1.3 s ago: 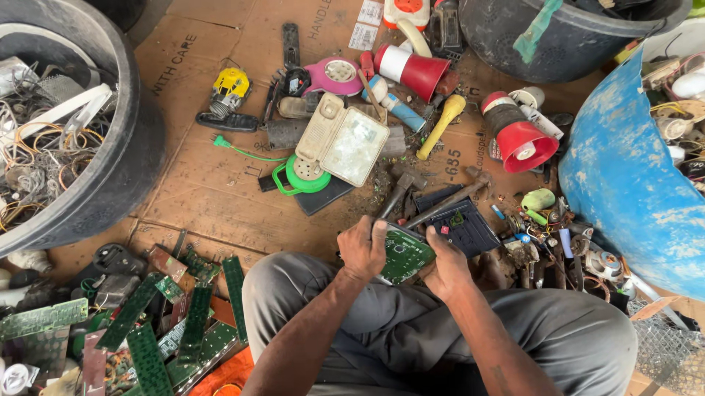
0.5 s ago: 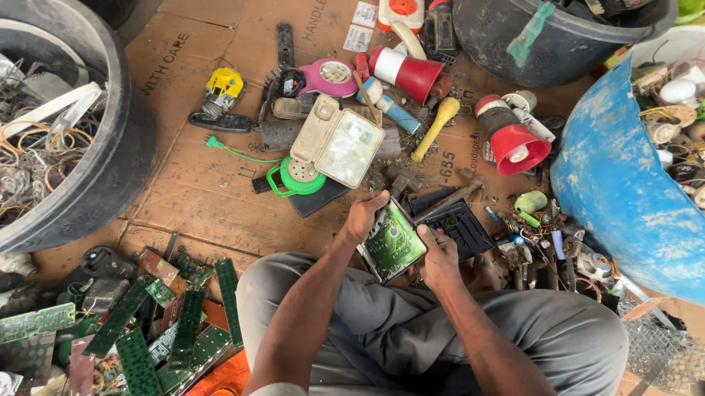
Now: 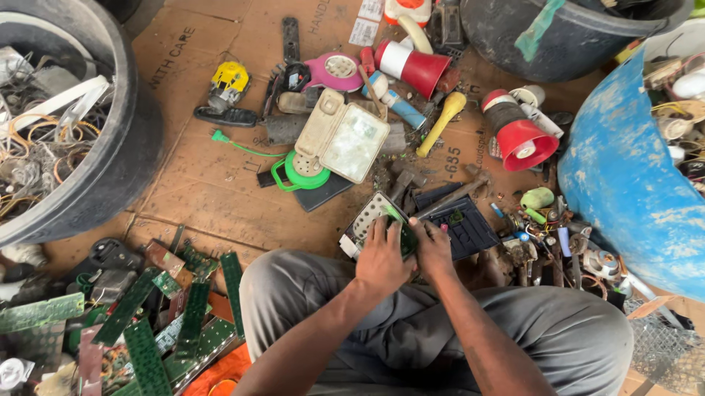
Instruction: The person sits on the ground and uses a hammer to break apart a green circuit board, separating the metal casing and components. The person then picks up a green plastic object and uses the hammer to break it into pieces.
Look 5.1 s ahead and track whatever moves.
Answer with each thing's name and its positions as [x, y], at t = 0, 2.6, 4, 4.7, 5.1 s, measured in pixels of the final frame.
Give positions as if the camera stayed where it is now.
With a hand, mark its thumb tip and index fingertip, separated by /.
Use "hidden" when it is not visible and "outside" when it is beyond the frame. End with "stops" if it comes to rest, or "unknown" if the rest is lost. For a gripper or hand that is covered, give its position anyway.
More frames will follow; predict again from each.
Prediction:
calculator casing with green circuit board: [374, 223] [395, 207] [391, 202] [388, 197] [371, 182]
white display strip: [349, 246] [354, 212] [361, 199] [368, 179] [350, 158]
left hand: [412, 259]/[398, 222] [325, 239]/[304, 222] [354, 186]/[343, 196] [332, 181]/[322, 185] [365, 201]/[362, 187]
right hand: [414, 222]/[409, 235] [458, 220]/[446, 220] [403, 202]/[419, 194] [411, 200]/[426, 200] [408, 206]/[428, 187]

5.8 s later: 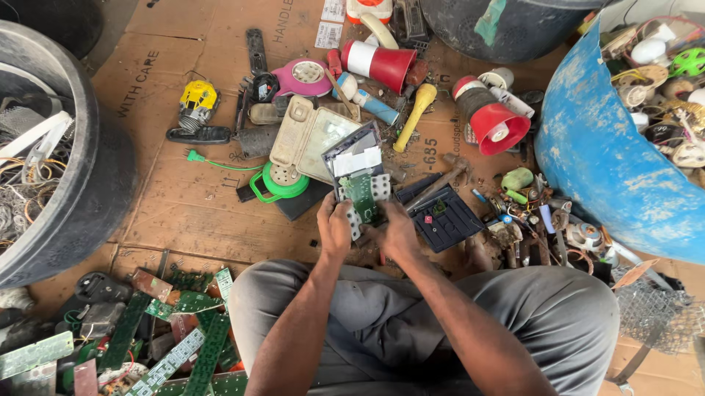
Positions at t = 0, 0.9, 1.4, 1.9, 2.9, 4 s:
calculator casing with green circuit board: [359, 187] [346, 191] [371, 200] [361, 201] [364, 202] [372, 194]
left hand: [346, 201]/[349, 194] [341, 207]/[337, 198] [361, 209]/[364, 203] [349, 199]/[349, 194] [344, 203]/[348, 208] [368, 205]/[365, 201]
right hand: [363, 228]/[377, 202] [363, 213]/[362, 193] [372, 227]/[383, 199] [366, 241]/[374, 198] [382, 210]/[392, 201] [372, 215]/[383, 192]

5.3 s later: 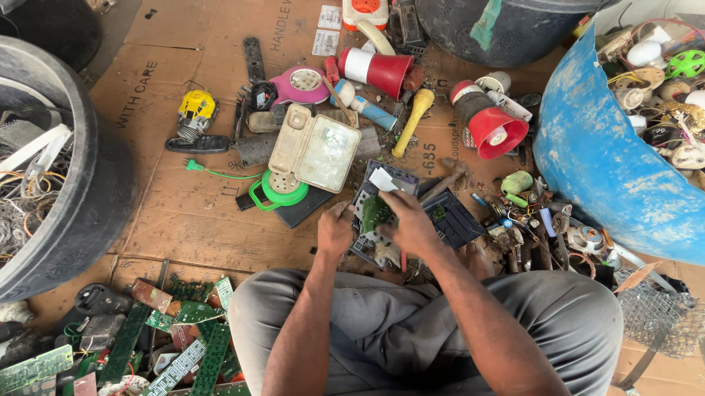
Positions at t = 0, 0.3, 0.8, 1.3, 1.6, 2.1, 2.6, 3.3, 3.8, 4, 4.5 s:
calculator casing with green circuit board: [377, 215] [380, 219] [384, 223] [375, 228] [374, 232] [370, 226] [369, 215] [370, 220] [360, 224] [356, 219] [361, 223]
white display strip: [382, 180] [394, 190] [399, 198] [394, 222] [394, 225] [420, 212] [419, 225] stops
left hand: [352, 208]/[354, 205] [357, 211]/[355, 206] [366, 218]/[367, 210] [363, 205]/[356, 200] [365, 196]/[354, 212] [345, 198]/[339, 213] [347, 199]/[344, 213] [351, 205]/[347, 222] [339, 206]/[332, 221] [332, 200]/[326, 218] [344, 201]/[338, 217]
right hand: [377, 230]/[383, 194] [395, 206]/[408, 182] [391, 204]/[414, 183] [388, 206]/[386, 204] [389, 208]/[385, 210] [421, 201]/[422, 195] [377, 230]/[372, 206] [369, 241]/[373, 213] [366, 253]/[364, 249] [365, 248]/[369, 233] [358, 259]/[359, 223]

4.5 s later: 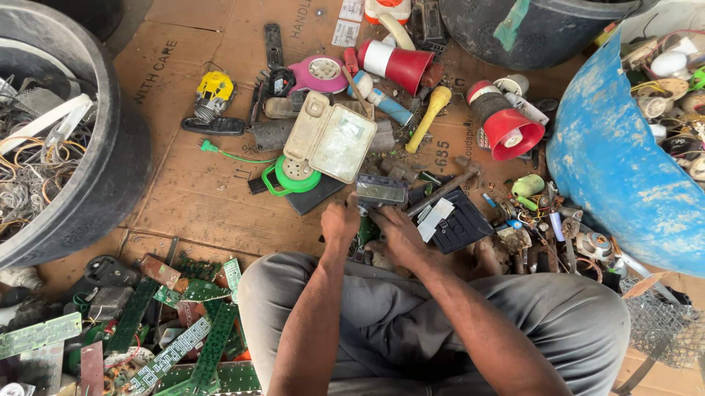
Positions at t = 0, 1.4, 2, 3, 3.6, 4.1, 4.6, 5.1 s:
calculator casing with green circuit board: [372, 215] [388, 179] [393, 174] [398, 178] stops
wooden-handled claw hammer: [446, 188] [461, 183] [418, 173] [421, 170] [430, 155] [425, 151] [427, 158] [426, 169]
left hand: [356, 192]/[348, 207] [367, 186]/[370, 184] [376, 186]/[377, 186] [379, 189]/[380, 191] [377, 186]/[377, 194] [376, 186]/[377, 194] [381, 183]/[377, 194] [383, 187]/[381, 193]
right hand: [368, 250]/[371, 214] [453, 194]/[450, 202] [444, 208]/[458, 206] [443, 203]/[456, 199] [453, 198]/[466, 193] [447, 194]/[461, 185] [446, 198]/[460, 197] [453, 208]/[466, 202]

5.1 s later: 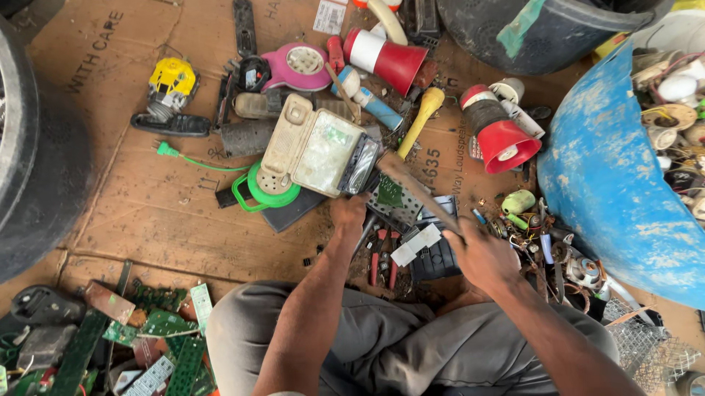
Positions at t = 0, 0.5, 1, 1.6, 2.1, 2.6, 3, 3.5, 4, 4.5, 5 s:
calculator casing with green circuit board: [388, 191] [386, 194] [383, 193] [383, 194] [380, 194] [401, 204] [405, 208] [401, 213] [403, 206] [424, 212] [399, 206]
wooden-handled claw hammer: [420, 194] [420, 202] [425, 208] [451, 189] [449, 190] [557, 301] stops
left hand: [365, 200]/[362, 205] [367, 200]/[363, 207] [362, 196]/[357, 204] [360, 198]/[354, 200] [357, 194]/[355, 193] [384, 217]/[377, 225] [385, 220]/[373, 229] [381, 219]/[371, 226] [388, 218]/[377, 218] [409, 236]/[399, 235] [373, 210]/[369, 211]
right hand: [446, 237]/[459, 230] [444, 231]/[457, 223] [453, 240]/[466, 225] [468, 230]/[479, 220] [457, 216]/[469, 207] [398, 234]/[427, 197] [392, 241]/[424, 214] [406, 229]/[418, 229] [429, 224]/[427, 217] [424, 219]/[428, 225] [421, 226]/[428, 210]

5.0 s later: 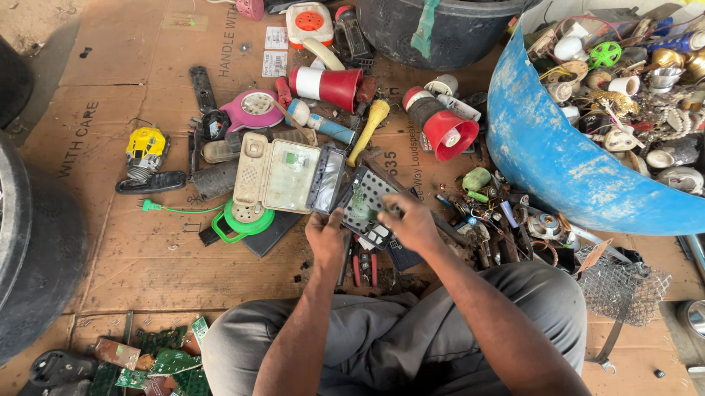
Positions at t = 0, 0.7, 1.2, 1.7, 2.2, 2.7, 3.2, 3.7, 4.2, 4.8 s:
calculator casing with green circuit board: [360, 201] [360, 205] [277, 186] [305, 213] [305, 212] [306, 217] [298, 228] [296, 229] [304, 226] [285, 212]
wooden-handled claw hammer: [441, 223] [441, 223] [390, 185] [387, 183] [412, 195] stops
white display strip: [365, 232] [365, 232] [365, 232] [365, 232] [365, 232] [365, 232] [365, 232] [365, 232] [359, 232] [193, 297]
left hand: [340, 211]/[337, 212] [347, 212]/[351, 205] [259, 201]/[258, 200] [289, 216]/[284, 228] [288, 212]/[283, 224] [293, 211]/[287, 220] [287, 222]/[282, 230] [287, 223]/[282, 232] [290, 219]/[288, 227] [285, 216]/[272, 220]
right hand: [381, 214]/[386, 200] [380, 236]/[376, 218] [410, 201]/[409, 201] [405, 195]/[403, 198] [389, 191]/[388, 192] [392, 180]/[389, 175] [361, 207]/[367, 199] [397, 213]/[403, 211] [382, 218]/[392, 210] [308, 237]/[316, 237]

